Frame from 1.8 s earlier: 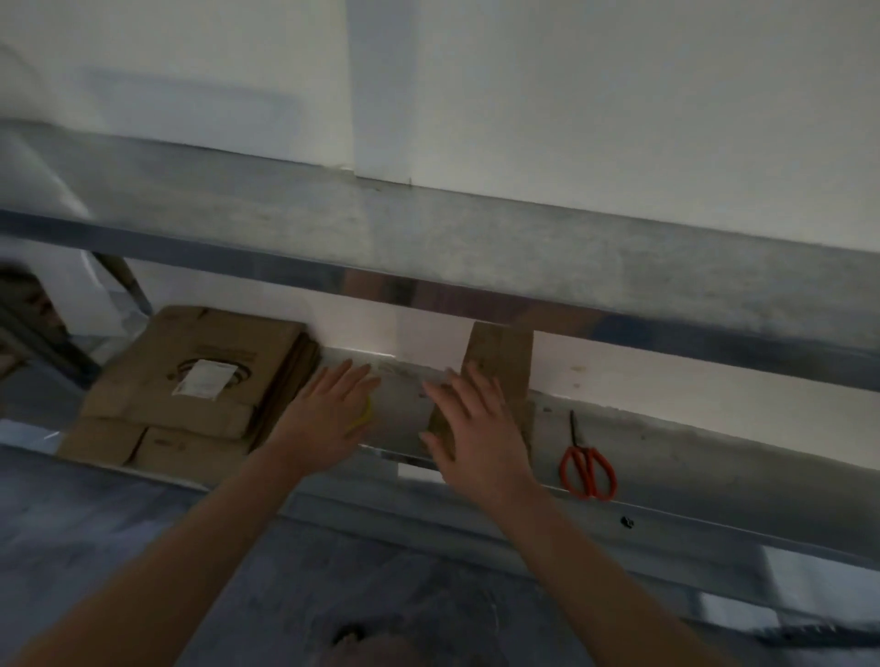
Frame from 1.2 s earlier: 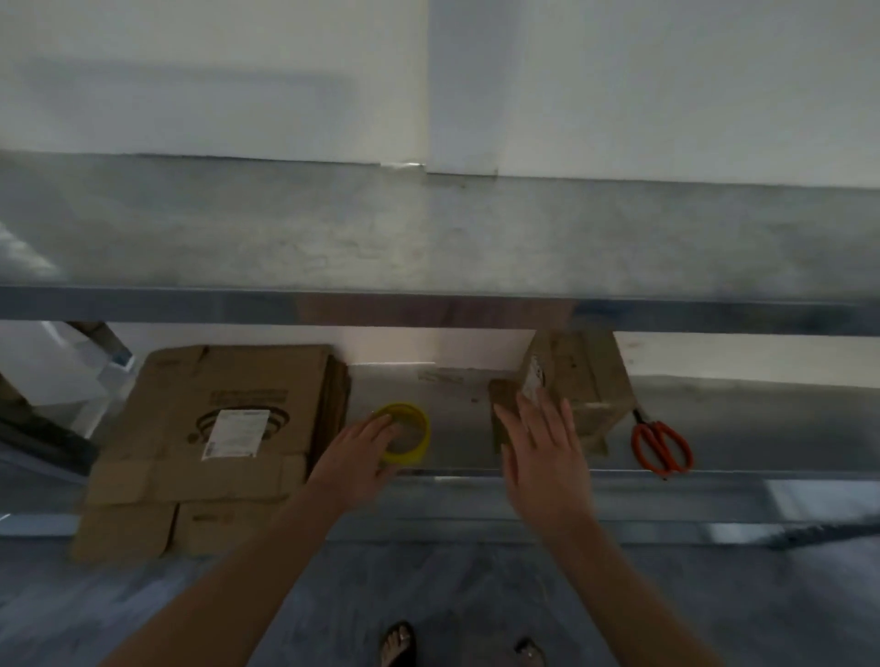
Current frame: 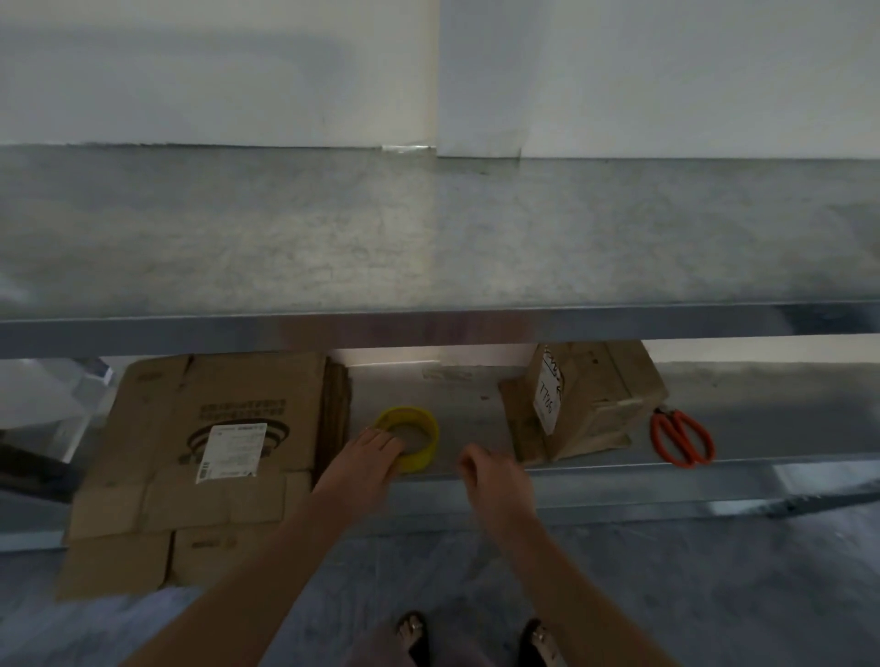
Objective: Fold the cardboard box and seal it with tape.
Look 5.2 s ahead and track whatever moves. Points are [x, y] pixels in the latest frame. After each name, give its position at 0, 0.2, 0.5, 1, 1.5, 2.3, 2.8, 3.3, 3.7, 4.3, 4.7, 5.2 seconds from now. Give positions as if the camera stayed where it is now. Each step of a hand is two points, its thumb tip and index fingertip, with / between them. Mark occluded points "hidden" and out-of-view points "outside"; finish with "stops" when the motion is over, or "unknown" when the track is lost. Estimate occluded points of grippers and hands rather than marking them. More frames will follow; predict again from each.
small cardboard box: [591, 399] [591, 399] [591, 399] [591, 399] [591, 399] [591, 392] [589, 394] [579, 393] [577, 395] [569, 385] stops
yellow tape roll: [407, 439] [419, 467] [474, 476] [583, 458] [522, 427] [538, 426] [509, 411] [492, 400] [482, 388] [486, 408] [495, 423] [493, 428]
left hand: [401, 459]/[403, 449] [417, 470]/[423, 450] [499, 489]/[496, 453] [627, 459]/[611, 423] [568, 436]/[553, 404] [581, 426]/[567, 345] [556, 418]/[546, 376] [531, 411]/[526, 383] [514, 409]/[509, 377] [520, 413]/[522, 386] [533, 423]/[529, 393] [539, 426]/[531, 396]
right hand: [461, 464]/[460, 465] [473, 461]/[473, 456] [550, 477]/[563, 477] [728, 405]/[737, 406] [687, 386]/[690, 392] [639, 384]/[650, 371] [625, 400]/[626, 350] [612, 400]/[620, 355] [613, 399]/[618, 356] [660, 409]/[665, 358] [683, 440]/[678, 413] [700, 440]/[703, 438]

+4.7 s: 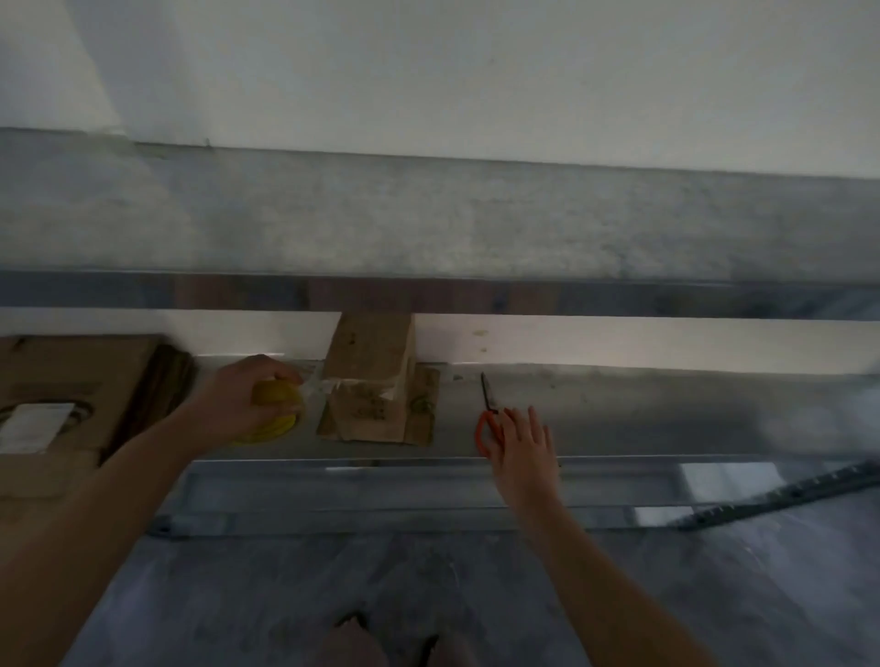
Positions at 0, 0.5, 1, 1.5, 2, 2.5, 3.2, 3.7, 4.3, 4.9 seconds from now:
yellow tape roll: [271, 408] [260, 414] [237, 408] [223, 402] [225, 396] [225, 398] [242, 399] [234, 405] [225, 399] [233, 407]
red-handled scissors: [490, 419] [496, 430] [328, 538] [282, 481] [298, 463] [315, 457] [419, 498] [489, 423] [504, 425] [504, 425]
left hand: [297, 409]/[301, 380] [294, 410]/[294, 382] [269, 406]/[274, 381] [255, 403]/[264, 377] [259, 396]/[266, 374] [260, 402]/[265, 380] [272, 404]/[276, 382] [265, 401]/[269, 377] [260, 397]/[265, 372] [268, 398]/[270, 379]
right hand: [492, 435]/[499, 410] [506, 436]/[516, 435] [306, 562]/[326, 553] [265, 467]/[261, 490] [276, 453]/[272, 473] [292, 462]/[289, 466] [392, 502]/[425, 497] [474, 437]/[501, 427] [325, 427]/[355, 377] [316, 380]/[347, 351]

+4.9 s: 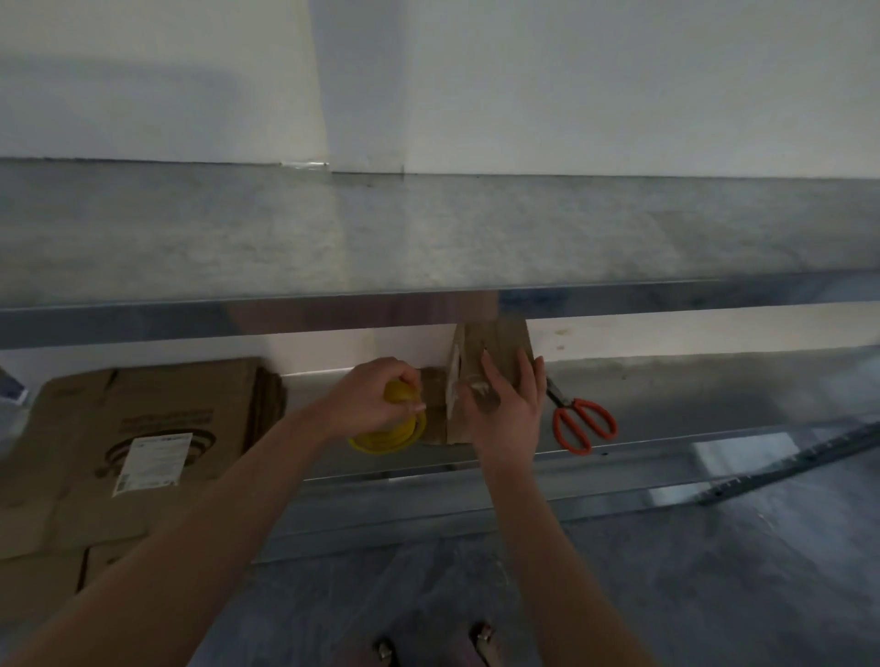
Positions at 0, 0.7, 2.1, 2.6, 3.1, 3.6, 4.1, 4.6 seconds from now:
small cardboard box: [487, 374] [489, 381] [489, 381] [489, 381] [489, 381] [505, 379] stops
yellow tape roll: [389, 417] [360, 425] [340, 441] [337, 441] [344, 437] stops
left hand: [423, 405]/[422, 387] [386, 423]/[385, 394] [338, 465]/[336, 456] [347, 472]/[351, 438] [480, 405]/[463, 359] [472, 383]/[480, 369] [462, 377]/[471, 369] [489, 382]/[476, 357]
right hand: [458, 385]/[480, 356] [406, 432]/[415, 401] [399, 469]/[401, 489] [403, 472]/[413, 492] [532, 410]/[552, 368] [537, 384]/[536, 358] [532, 385]/[535, 357] [524, 383]/[526, 356]

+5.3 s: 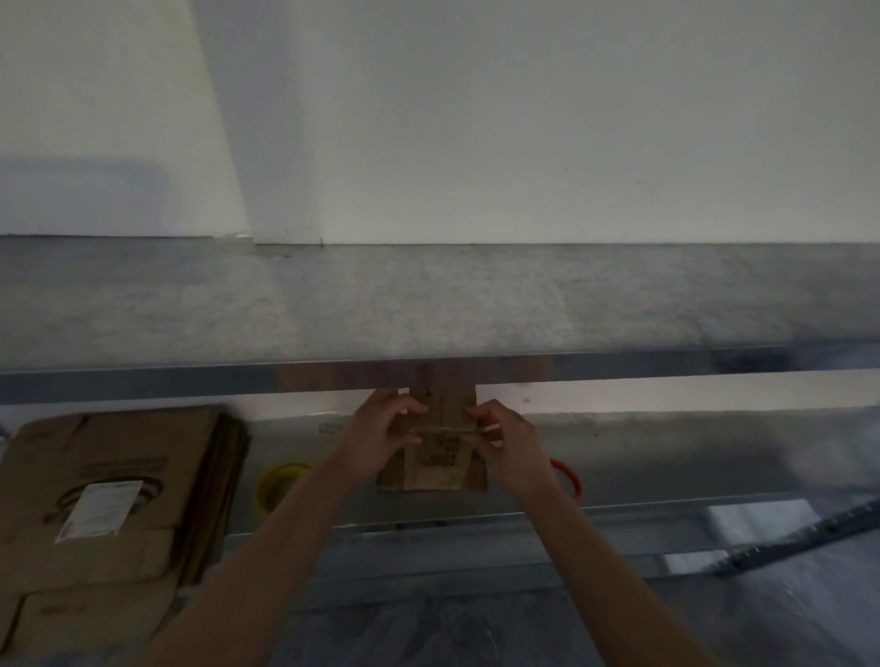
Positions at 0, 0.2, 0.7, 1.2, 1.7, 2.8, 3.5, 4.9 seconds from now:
small cardboard box: [441, 436] [438, 438] [457, 442] [445, 446] [433, 455] [422, 443] stops
yellow tape roll: [282, 490] [282, 490] [282, 490] [282, 490] [282, 490] [282, 490] [287, 493] [302, 492]
left hand: [418, 441]/[427, 410] [420, 450]/[425, 423] [433, 455]/[410, 384] [414, 459]/[397, 394] [414, 488]/[378, 407] [339, 495]/[333, 446] [271, 533]/[283, 512] [324, 483]/[328, 451]
right hand: [465, 435]/[466, 418] [454, 453]/[460, 425] [461, 464]/[505, 421] [481, 470]/[491, 449] [467, 432]/[495, 411] [387, 529]/[382, 475] [344, 532]/[348, 511] [479, 447]/[484, 446]

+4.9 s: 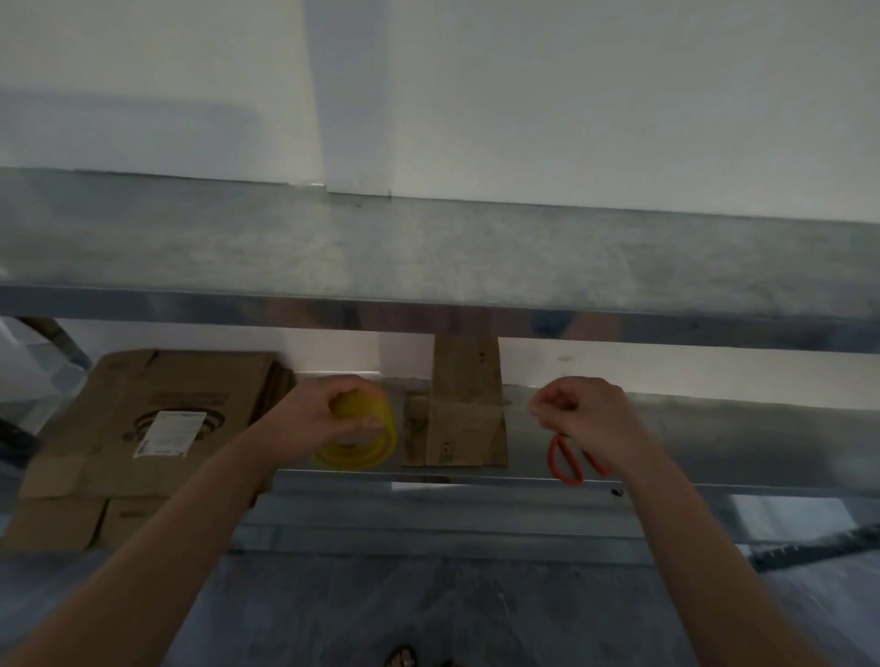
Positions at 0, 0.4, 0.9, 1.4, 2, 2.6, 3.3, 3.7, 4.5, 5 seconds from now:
small cardboard box: [466, 402] [466, 402] [466, 402] [458, 400] [445, 402] [446, 402] [453, 398] stops
yellow tape roll: [359, 429] [370, 414] [384, 406] [374, 403] [337, 387] [334, 404] [345, 418] [351, 424] [322, 420] [309, 417]
red-handled scissors: [571, 458] [571, 458] [571, 458] [571, 458] [571, 458] [571, 458] [571, 458] [567, 447] [426, 543] [381, 488]
left hand: [381, 422]/[384, 394] [395, 414]/[393, 387] [401, 413]/[409, 379] [396, 411]/[398, 379] [379, 393]/[381, 373] [363, 408]/[373, 388] [372, 414]/[372, 396] [376, 414]/[375, 397] [365, 411]/[366, 399] [361, 407]/[359, 396]
right hand: [526, 405]/[531, 404] [519, 412]/[522, 409] [496, 417]/[502, 410] [474, 387]/[481, 365] [459, 399]/[464, 370] [458, 401]/[464, 372] [556, 454]/[559, 430] [569, 458]/[587, 445] [411, 539]/[423, 534] [364, 473]/[372, 475]

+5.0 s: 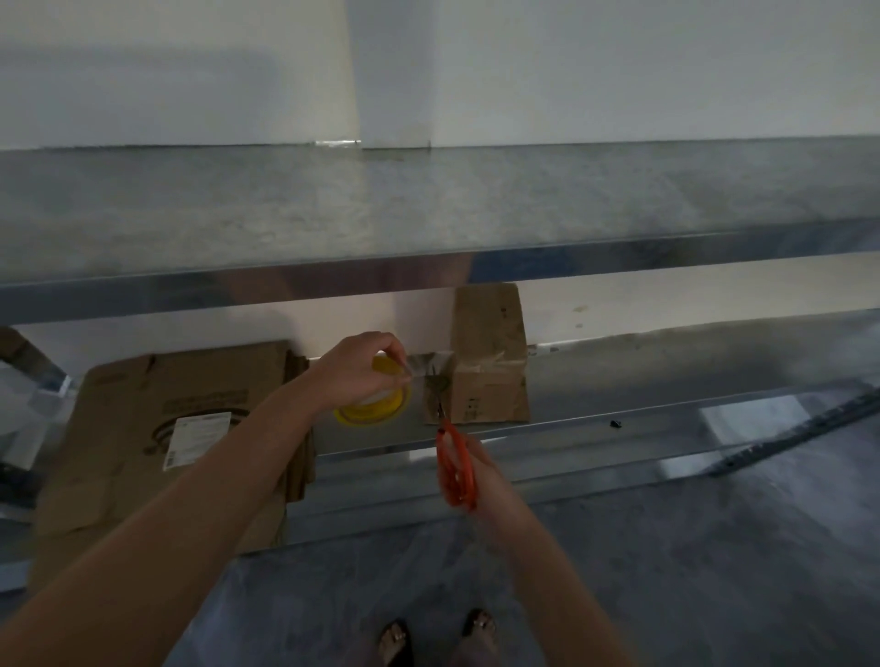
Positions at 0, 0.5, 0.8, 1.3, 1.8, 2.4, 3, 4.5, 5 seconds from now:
yellow tape roll: [374, 389] [375, 380] [376, 383] [382, 381] [389, 392] [381, 392] [368, 390] [351, 407] [353, 414]
red-handled scissors: [452, 447] [452, 435] [449, 450] [590, 421] [574, 380] [586, 385] stops
left hand: [411, 374]/[406, 364] [409, 372]/[408, 360] [410, 377]/[408, 363] [412, 372]/[411, 359] [418, 376]/[416, 362] [415, 380]/[413, 364] [394, 366]/[396, 368] [383, 436]/[368, 400] [371, 453]/[365, 420]
right hand: [437, 435]/[434, 438] [442, 439]/[439, 433] [441, 444]/[451, 452] [597, 438]/[603, 419] [585, 394]/[588, 376] [475, 382]/[501, 342] [455, 365]/[471, 342] [395, 438]/[408, 449] [401, 438]/[417, 455]

